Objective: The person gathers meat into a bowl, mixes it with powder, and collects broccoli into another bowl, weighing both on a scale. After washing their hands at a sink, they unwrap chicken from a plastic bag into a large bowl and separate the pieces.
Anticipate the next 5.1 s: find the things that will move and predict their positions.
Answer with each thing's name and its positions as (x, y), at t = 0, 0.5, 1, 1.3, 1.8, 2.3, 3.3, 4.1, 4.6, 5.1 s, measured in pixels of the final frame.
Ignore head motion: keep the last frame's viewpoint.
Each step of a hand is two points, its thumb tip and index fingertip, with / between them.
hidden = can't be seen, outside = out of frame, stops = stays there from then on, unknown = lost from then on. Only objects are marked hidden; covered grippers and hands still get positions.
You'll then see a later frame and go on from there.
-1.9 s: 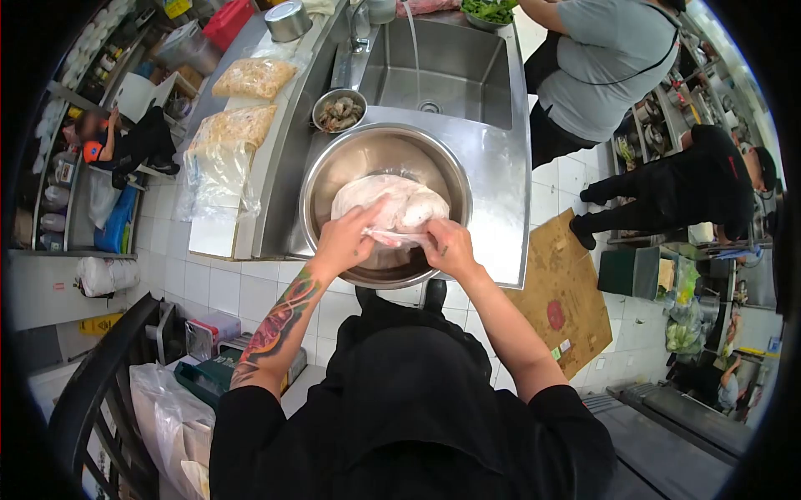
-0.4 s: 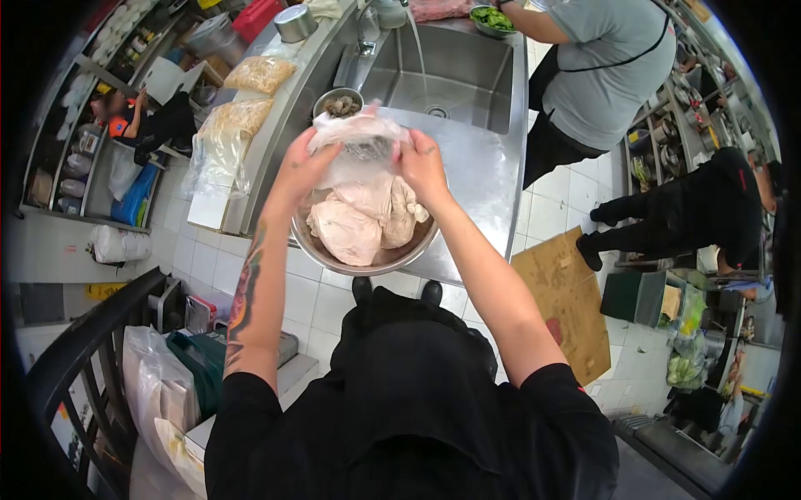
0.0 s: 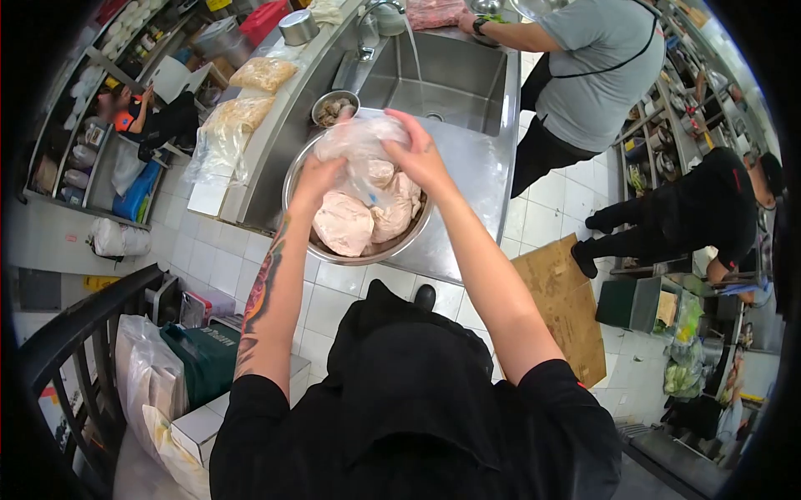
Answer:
clear plastic chicken bag: (360, 147) (459, 199) (602, 325) (701, 324) hidden hidden hidden hidden hidden hidden
clear plastic chicken bag: (396, 206) (396, 206) (396, 206) (396, 206) (396, 206) (396, 206) (371, 172) (383, 153) (377, 181) (372, 186)
left hand: (351, 158)/(347, 143) (426, 212)/(454, 179) (533, 325)/(556, 302) (543, 311)/(554, 291) (448, 282)/(454, 265) (339, 250)/(335, 232) (338, 165)/(339, 158) (380, 144)/(382, 144) (365, 173)/(365, 165) (341, 173)/(346, 167)
right hand: (387, 136)/(387, 111) (488, 208)/(466, 193) (608, 325)/(614, 320) (704, 341)/(710, 342) (596, 325)/(599, 317) (462, 244)/(454, 234) (352, 181)/(372, 159) (374, 177)/(370, 167) (380, 170)/(377, 155) (387, 188)/(388, 176)

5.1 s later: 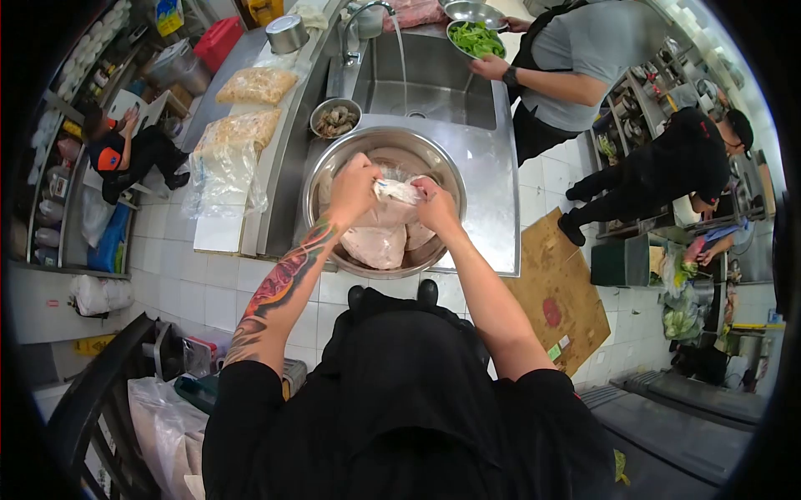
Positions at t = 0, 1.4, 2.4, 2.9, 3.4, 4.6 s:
clear plastic chicken bag: (397, 194) (383, 168) (387, 162) (378, 145) (381, 160) (369, 145)
left hand: (373, 184)/(379, 178) (369, 153)/(383, 147) (376, 161)/(376, 156) (372, 130)/(374, 120) (369, 153)/(372, 150) (345, 203)/(345, 199)
right hand: (420, 194)/(417, 182) (407, 170)/(402, 166) (407, 133)/(398, 130) (393, 147)/(391, 140) (406, 150)/(404, 141) (376, 150)/(371, 139)

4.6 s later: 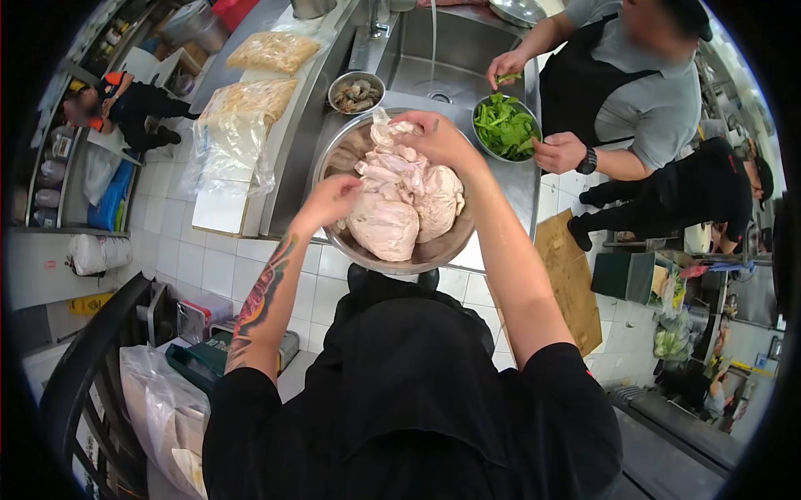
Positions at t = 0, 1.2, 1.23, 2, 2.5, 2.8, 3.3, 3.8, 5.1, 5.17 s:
clear plastic chicken bag: (439, 201) (468, 190) (467, 183) (407, 178) (397, 178) (390, 179) (416, 159) (435, 161) stops
left hand: (358, 188)/(359, 183) (457, 169)/(451, 161) (457, 165)/(450, 157) (404, 175)/(405, 163) (370, 161)/(374, 154) (348, 161)/(353, 153) (390, 145)/(401, 142) (416, 165)/(432, 161) (413, 137)/(422, 139) (418, 139)/(425, 142)
right hand: (399, 137)/(395, 124) (465, 190)/(467, 173) (460, 187)/(461, 171) (416, 167)/(411, 151) (419, 179)/(417, 166) (430, 182)/(424, 168) (438, 174)/(430, 168) (447, 150)/(436, 147) (448, 160)/(440, 151) (453, 155)/(447, 145)

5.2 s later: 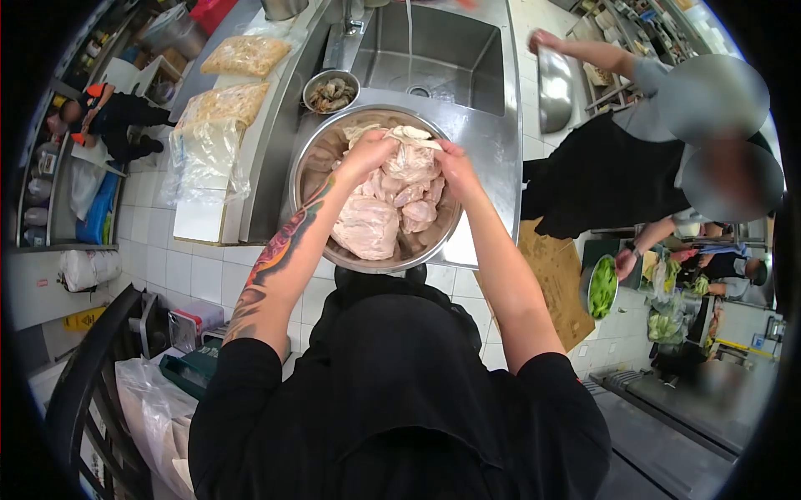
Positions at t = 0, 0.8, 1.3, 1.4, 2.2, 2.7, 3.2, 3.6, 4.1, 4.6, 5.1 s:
clear plastic chicken bag: (412, 152) (362, 129) hidden hidden hidden hidden hidden hidden hidden hidden hidden
clear plastic chicken bag: (367, 227) (367, 227) (374, 226) (379, 221) (385, 202) (387, 180) (392, 163) (375, 170) (370, 151) (382, 180) (378, 182)
left hand: (393, 135)/(401, 137) (331, 160)/(330, 147) (366, 228)/(357, 207) (373, 222)/(367, 203) (387, 191)/(384, 177) (384, 144)/(386, 149) (386, 152)/(379, 143) (349, 161)/(350, 149) (352, 152)/(357, 137) (359, 219)/(369, 216) (362, 193)/(362, 200)
right hand: (430, 149)/(423, 140) (389, 128)/(376, 117) (382, 231)/(384, 198) (388, 225)/(389, 198) (407, 192)/(403, 177) (392, 175)/(389, 164) (412, 157)/(402, 150) (404, 167)/(400, 160) (397, 173)/(391, 166) (379, 150)/(378, 140) (383, 151)/(387, 158)

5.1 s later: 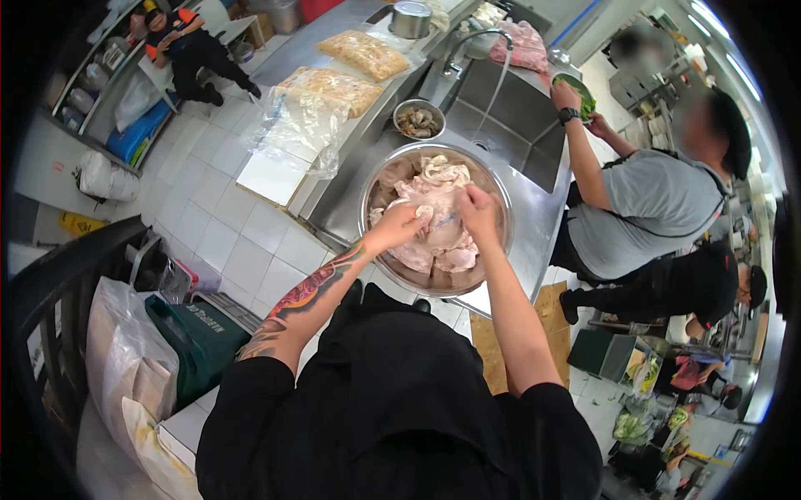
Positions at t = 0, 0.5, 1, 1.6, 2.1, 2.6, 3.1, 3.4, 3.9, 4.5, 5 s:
clear plastic chicken bag: (441, 215) (458, 202) (444, 192) (477, 154) hidden hidden hidden hidden hidden hidden hidden
clear plastic chicken bag: hidden hidden hidden hidden (409, 249) (424, 235) (446, 235) (445, 234) (433, 227) (444, 203) (451, 209)
left hand: (430, 219)/(425, 225) (433, 190)/(431, 202) (437, 174)/(446, 184) (415, 183)/(416, 175) (393, 226)/(391, 221) (432, 214)/(425, 219) (439, 223)/(433, 221) (444, 229)/(448, 219) (395, 207)/(407, 195) (435, 198)/(443, 189) (433, 214)/(440, 204)
right hand: (460, 189)/(460, 197) (488, 180)/(480, 188) (448, 205)/(458, 185) (484, 156)/(489, 154) (422, 242)/(418, 220) (437, 242)/(437, 231) (466, 233)/(466, 224) (455, 229)/(455, 220) (467, 248)/(467, 234) (462, 220)/(456, 215) (474, 192)/(467, 185)

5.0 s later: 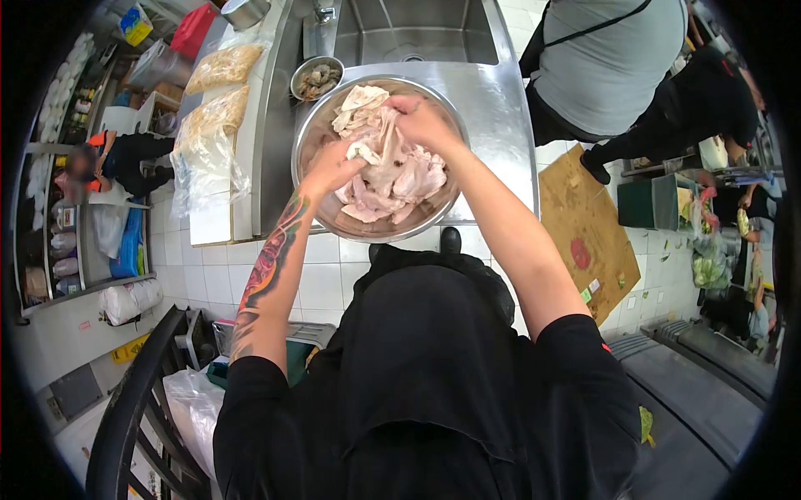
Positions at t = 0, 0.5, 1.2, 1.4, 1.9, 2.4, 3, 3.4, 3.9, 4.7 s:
clear plastic chicken bag: (362, 105) (362, 105) (403, 115) (405, 115) (389, 103) (408, 130) (394, 142) (438, 155) (651, 266) (743, 258)
left hand: (360, 159)/(366, 144) (362, 122)/(361, 99) (383, 118)/(373, 97) (376, 116)/(367, 102) (373, 99)/(369, 84) (398, 162)/(375, 113) (366, 170)/(359, 153) (390, 211)/(387, 196) (493, 206)/(492, 194) (657, 109)/(657, 102)
right hand: (388, 112)/(378, 110) (380, 157)/(365, 132) (439, 130)/(426, 113) (450, 131)/(437, 111) (421, 89)/(401, 86) (404, 130)/(405, 114) (405, 170)/(405, 127) (452, 178)/(452, 147) (646, 271)/(655, 259) (741, 256)/(743, 261)

